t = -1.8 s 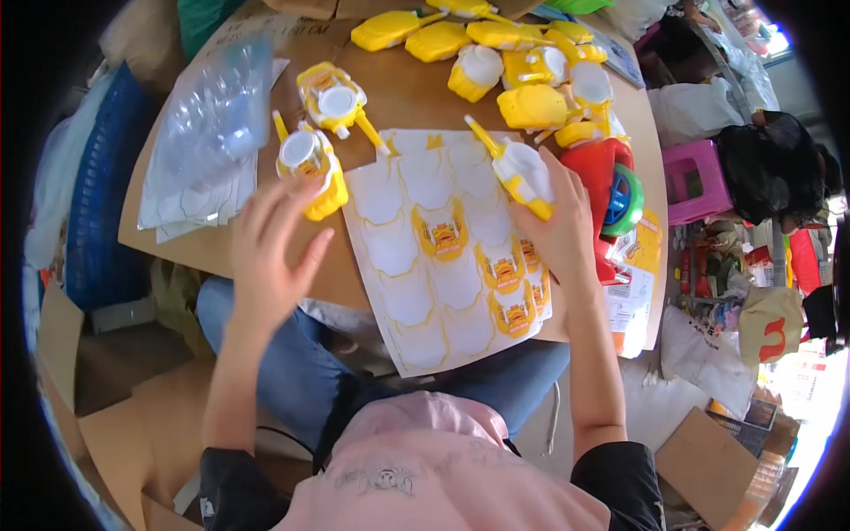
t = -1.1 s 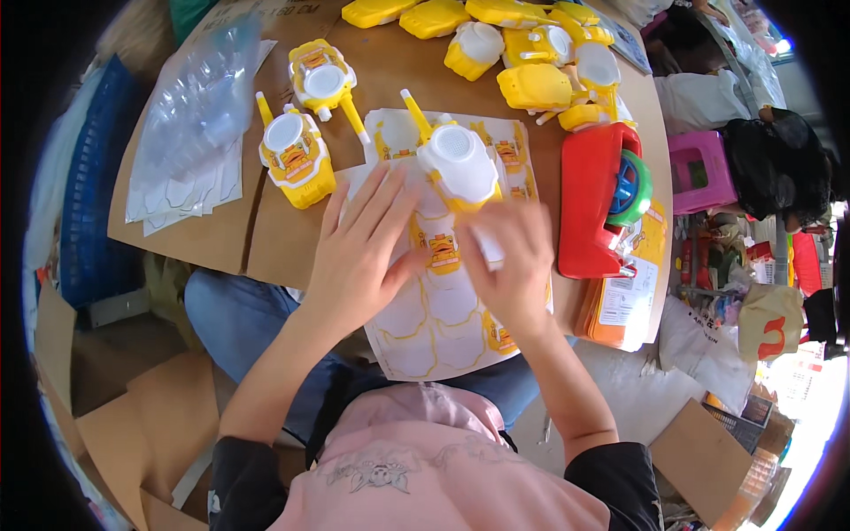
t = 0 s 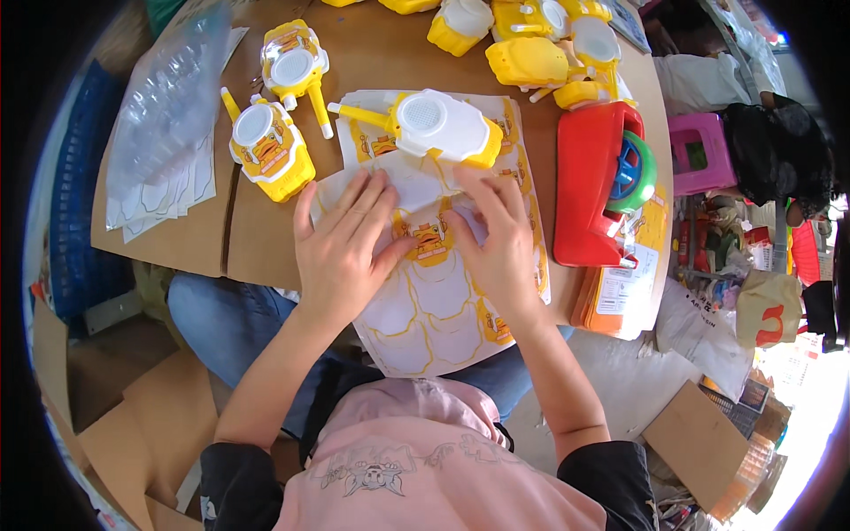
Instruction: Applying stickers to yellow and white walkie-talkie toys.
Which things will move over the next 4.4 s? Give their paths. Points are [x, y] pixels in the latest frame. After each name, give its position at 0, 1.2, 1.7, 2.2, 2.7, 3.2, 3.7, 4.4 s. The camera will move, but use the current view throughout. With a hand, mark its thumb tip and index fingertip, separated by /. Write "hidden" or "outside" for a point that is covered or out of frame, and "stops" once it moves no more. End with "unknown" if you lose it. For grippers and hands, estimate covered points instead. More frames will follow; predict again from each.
yellow and white walkie-talkie toy: [445, 129] [445, 129] [445, 129] [455, 187] [423, 256] stops
yellow duck sticker: [428, 239] [427, 247] [472, 85] [510, 102] [493, 257] [436, 304] [438, 289] [438, 287]
white sticker backing sheet: [418, 265] [421, 265] [422, 262] [419, 262] [403, 247] stops
left hand: [402, 240]/[391, 192] [424, 285]/[387, 179] [427, 286]/[387, 177] [419, 282]/[371, 166] [423, 341]/[364, 227] [412, 323]/[391, 315] [433, 343]/[349, 223] [432, 339]/[347, 223]
right hand: [453, 216]/[455, 188] [441, 269]/[452, 238] [484, 204]/[488, 130] [436, 228]/[516, 110] [512, 283]/[534, 261] [459, 295]/[466, 282] [456, 282]/[464, 266] [456, 280]/[464, 268]

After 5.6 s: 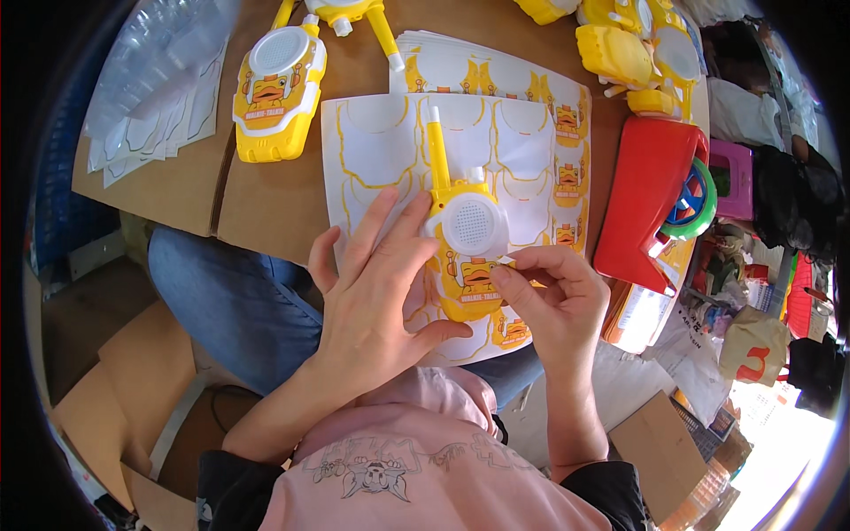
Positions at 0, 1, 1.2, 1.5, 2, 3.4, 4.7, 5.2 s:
left hand: [459, 334]/[423, 245] [458, 333]/[433, 245] [459, 331]/[434, 242] [455, 331]/[438, 247] [457, 325]/[430, 230] [461, 326]/[444, 255] [455, 310]/[460, 251] [456, 307]/[455, 250]
right hand: [498, 275]/[508, 262] [498, 274]/[508, 262] [497, 275]/[508, 261] [497, 274]/[508, 260] [495, 273]/[506, 257] [495, 271]/[506, 255] [496, 257]/[533, 228] [503, 262]/[542, 247]

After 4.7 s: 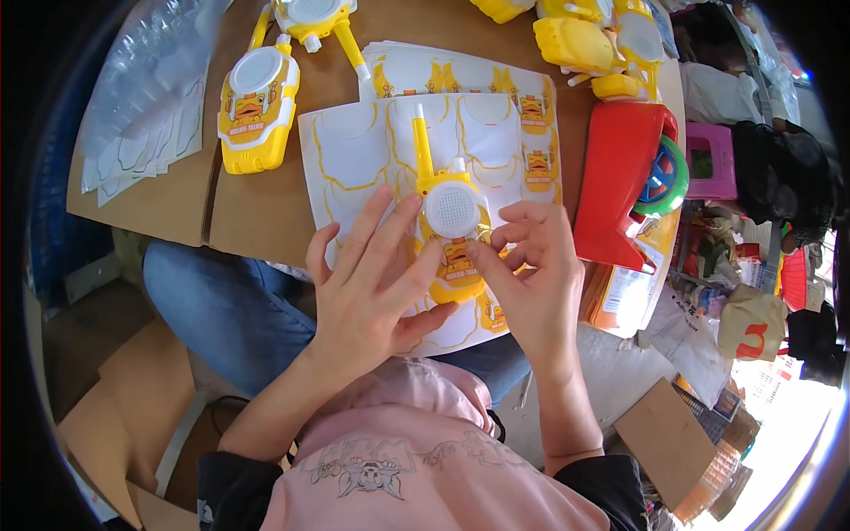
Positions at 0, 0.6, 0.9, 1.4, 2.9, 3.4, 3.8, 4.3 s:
yellow and white walkie-talkie toy: [454, 234] [455, 231] [459, 232] [464, 231] [470, 228] stops
yellow duck sticker: [458, 262] [459, 258] [463, 259] [470, 259] [476, 252] [475, 248] stops
left hand: [438, 304]/[436, 244] [439, 301]/[432, 244] [444, 297]/[435, 247] [453, 297]/[445, 250] stops
right hand: [473, 248]/[506, 217] [479, 251]/[514, 233] [476, 262]/[512, 270] [487, 255]/[515, 263] [491, 227]/[522, 182] [494, 227]/[492, 185] [492, 199]/[490, 189] [483, 231]/[485, 184]

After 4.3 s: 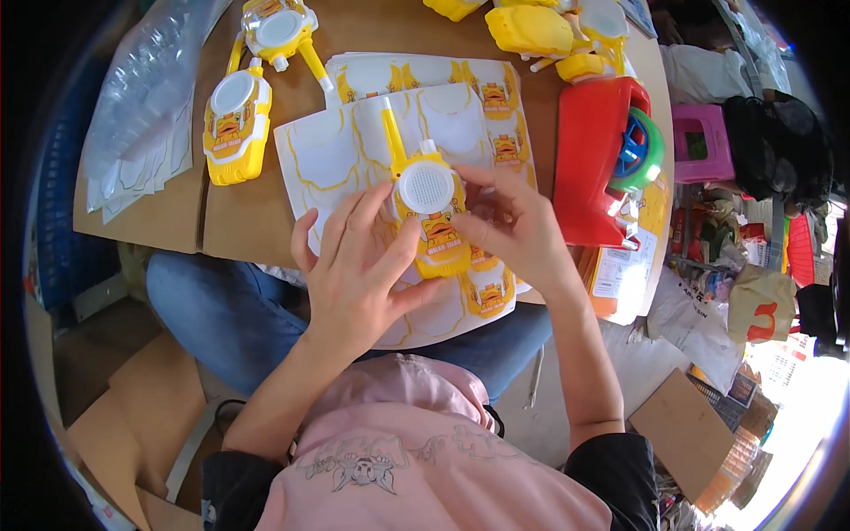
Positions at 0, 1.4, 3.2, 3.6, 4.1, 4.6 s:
yellow and white walkie-talkie toy: [433, 214] [263, 132] [236, 82] stops
yellow and white walkie-talkie toy: hidden outside outside outside [424, 117] [424, 117]
yellow walkie-talkie toy with duck sticker: [236, 125] [206, 138] [168, 134] [176, 140] stops
yellow walkie-talkie toy with duck sticker: [278, 25] [278, 25] [278, 25] [280, 52] [294, 57] [294, 57]
yellow duck sticker: [440, 234] [266, 147] [237, 90] [229, 90] stops
left hand: [432, 281]/[410, 226] [253, 176]/[212, 80] [257, 130]/[232, 71] [308, 140]/[297, 68] [398, 291]/[413, 228] [459, 188]/[479, 169]
right hand: [455, 223]/[454, 178] [411, 41]/outside [323, 21]/outside outside [490, 176]/[527, 137] [484, 212]/[491, 188]

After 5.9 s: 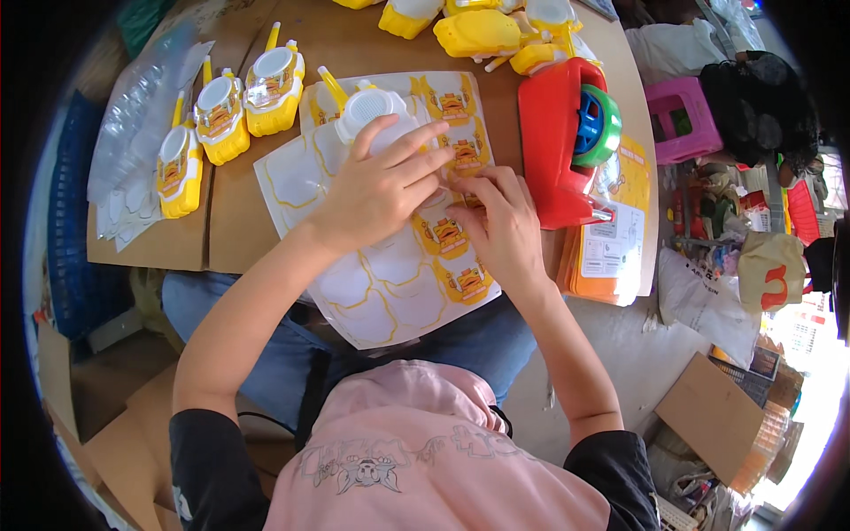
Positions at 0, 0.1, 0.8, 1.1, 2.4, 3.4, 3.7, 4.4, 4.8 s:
yellow duck sticker: [444, 232] [444, 232] [451, 240] [445, 233] [473, 208] [375, 142] [399, 96] [376, 127] [377, 129]
left hand: [430, 187]/[431, 181] [429, 190]/[424, 186] [434, 239]/[434, 177] [435, 263]/[442, 174] [416, 280]/[436, 181] [358, 190]/[347, 186] [348, 169]/[314, 133] [392, 220]/[322, 102] unknown
right hand: [458, 208]/[462, 186] [457, 204]/[460, 185] [476, 236]/[468, 190] [467, 239]/[477, 193] [504, 226]/[528, 172] [421, 175]/[436, 164] [449, 135]/[458, 139] [418, 144]/[423, 153] [420, 146]/[427, 154]

